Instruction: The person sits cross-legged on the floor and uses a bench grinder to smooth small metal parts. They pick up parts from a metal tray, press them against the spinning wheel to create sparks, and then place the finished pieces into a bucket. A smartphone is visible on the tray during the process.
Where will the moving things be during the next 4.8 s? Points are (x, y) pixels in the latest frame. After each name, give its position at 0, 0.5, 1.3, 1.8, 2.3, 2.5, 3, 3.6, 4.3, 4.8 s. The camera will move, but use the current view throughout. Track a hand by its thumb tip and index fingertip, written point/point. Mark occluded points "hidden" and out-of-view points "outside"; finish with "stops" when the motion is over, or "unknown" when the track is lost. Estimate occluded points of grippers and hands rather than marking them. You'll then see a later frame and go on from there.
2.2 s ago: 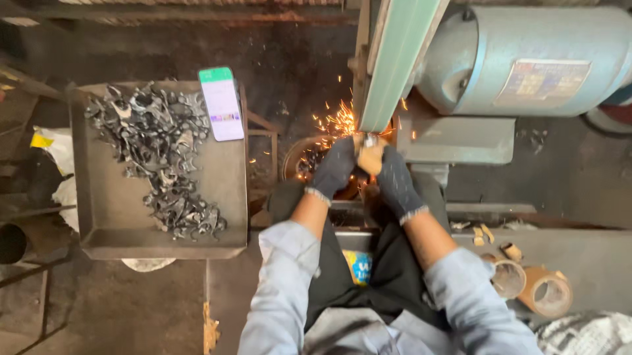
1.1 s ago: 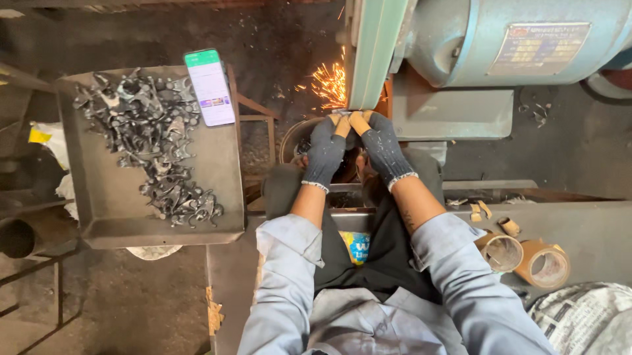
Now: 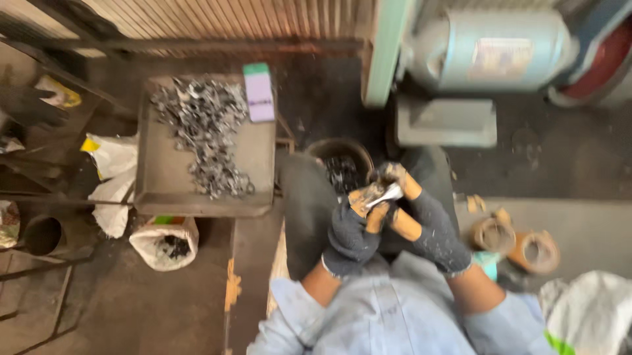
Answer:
small forked metal part: (383, 195) (331, 185) (328, 193) (350, 181) (378, 179) (384, 167) (372, 122) (375, 118) (393, 111) (348, 165)
left hand: (379, 204)/(380, 191) (327, 186)/(330, 179) (321, 199)/(325, 195) (346, 181)/(351, 182) (390, 204)/(380, 173) (390, 188)/(391, 167) (372, 127)/(379, 128) (380, 142)/(384, 142) (395, 107)/(402, 113) (258, 114)/(254, 117)
right hand: (391, 207)/(388, 173) (336, 208)/(337, 204) (335, 219)/(336, 202) (361, 198)/(367, 163) (380, 192)/(370, 192) (388, 177)/(377, 168) (366, 129)/(369, 136) (375, 123)/(370, 127) (405, 104)/(397, 112) (358, 161)/(358, 150)

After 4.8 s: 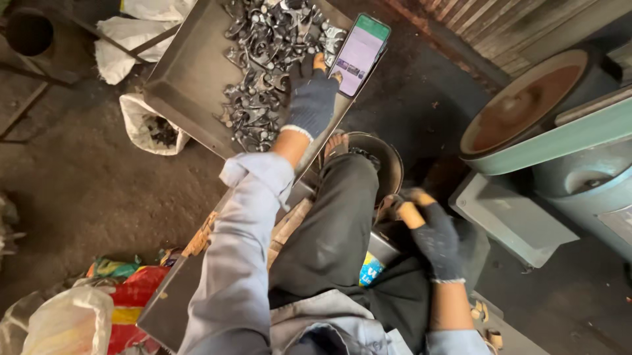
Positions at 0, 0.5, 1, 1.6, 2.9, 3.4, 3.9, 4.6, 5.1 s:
small forked metal part: hidden hidden (410, 198) (439, 166) (376, 212) hidden hidden hidden (367, 200)
left hand: (337, 82)/(329, 81) (289, 71)/(286, 73) (400, 207)/(396, 201) (436, 170)/(431, 167) (366, 28)/(367, 21) (337, 113)/(333, 96) (328, 150)/(316, 136) stops
right hand: (406, 209)/(412, 194) (375, 220)/(382, 201) (416, 202)/(405, 193) (447, 171)/(430, 165) (369, 223)/(385, 205) (374, 211)/(380, 202) (363, 218)/(376, 200) (365, 214)/(374, 194) (357, 216)/(373, 195)

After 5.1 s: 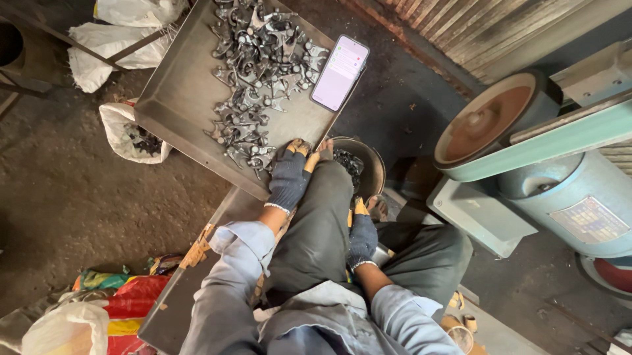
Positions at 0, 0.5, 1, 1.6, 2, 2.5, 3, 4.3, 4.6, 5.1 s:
left hand: (314, 157)/(305, 146) (338, 129)/(329, 105) (368, 98)/(356, 66) (372, 118)/(363, 93) (352, 123)/(344, 114) (344, 113)/(334, 101) (345, 116)/(331, 98) (362, 73)/(339, 56) (369, 88)/(352, 75) (366, 69)/(342, 55)

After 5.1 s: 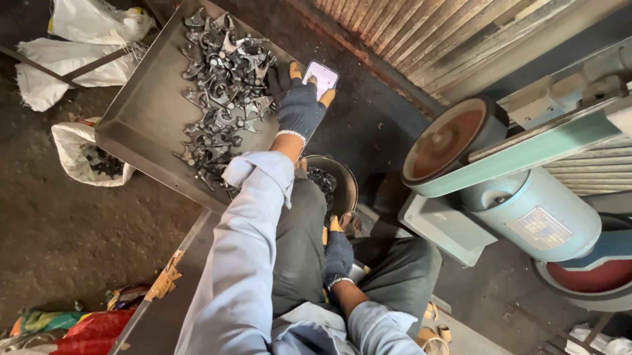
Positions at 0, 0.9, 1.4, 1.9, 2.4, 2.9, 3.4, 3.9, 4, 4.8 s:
small forked metal part: hidden hidden hidden hidden (369, 242) (376, 264) (389, 188) (406, 201) (403, 195) (403, 207)
left hand: (335, 93)/(312, 79) (324, 123)/(304, 110) (340, 128)/(320, 104) (370, 262)/(361, 240) (371, 250)/(364, 243) (375, 279)/(380, 263) (389, 195)/(376, 194) (401, 204)/(400, 202) (395, 200)/(395, 200) (391, 214)/(393, 204)
right hand: (326, 234)/(333, 218) (321, 235)/(332, 216) (322, 232)/(333, 216) (320, 224)/(324, 211) (381, 251)/(372, 240) (385, 266)/(372, 249) (398, 191)/(387, 185) (413, 209)/(403, 200) (411, 208)/(402, 200) (408, 215)/(408, 208)

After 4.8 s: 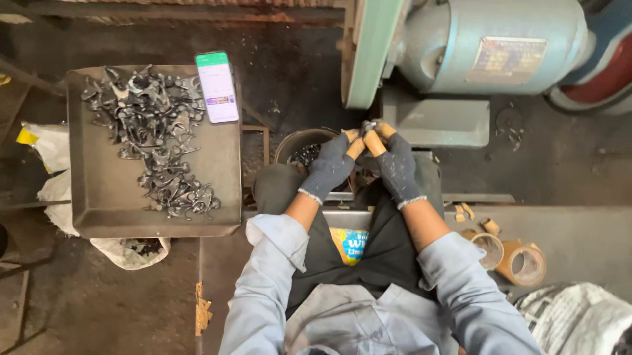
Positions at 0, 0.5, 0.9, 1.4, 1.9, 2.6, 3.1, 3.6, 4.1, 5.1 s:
small forked metal part: (366, 128) (360, 117) (357, 123) (342, 114) (368, 137) (354, 118) (361, 159) (356, 121) (361, 141) (375, 111)
left hand: (361, 142)/(360, 132) (361, 130)/(356, 130) (357, 130)/(357, 124) (341, 117)/(343, 114) (368, 148)/(366, 134) (357, 121)/(361, 123) (375, 180)/(355, 141) (357, 120)/(370, 122) (369, 168)/(369, 138) (379, 119)/(386, 124)
right hand: (368, 132)/(372, 125) (363, 118)/(361, 123) (366, 124)/(354, 123) (351, 118)/(342, 120) (360, 148)/(360, 147) (352, 132)/(353, 124) (367, 167)/(355, 156) (352, 136)/(351, 129) (367, 144)/(360, 133) (388, 100)/(383, 106)

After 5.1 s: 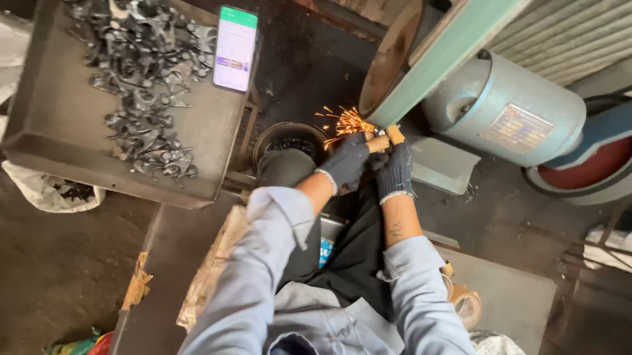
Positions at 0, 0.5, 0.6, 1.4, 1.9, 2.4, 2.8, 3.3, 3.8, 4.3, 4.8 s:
small forked metal part: (381, 133) (356, 166) hidden hidden hidden hidden hidden hidden hidden hidden hidden
small forked metal part: hidden hidden hidden (345, 174) (352, 135) (366, 130) (364, 156) (367, 144) (365, 132) (363, 137) (350, 127)
left hand: (386, 143)/(389, 150) (186, 95)/(184, 85) (187, 89)/(184, 73) (339, 170)/(334, 173) (349, 140)/(353, 136) (362, 134)/(363, 131) (357, 166)/(354, 147) (360, 155)/(359, 148) (363, 145)/(361, 140) (357, 148)/(356, 144) (345, 132)/(345, 129)
right hand: (395, 127)/(387, 130) (362, 164)/(361, 155) (335, 175)/(336, 165) (351, 181)/(340, 180) (362, 135)/(351, 134) (374, 135)/(369, 133) (366, 160)/(377, 144) (367, 146)/(367, 139) (366, 135)/(360, 139) (369, 146)/(364, 137) (355, 131)/(346, 134)

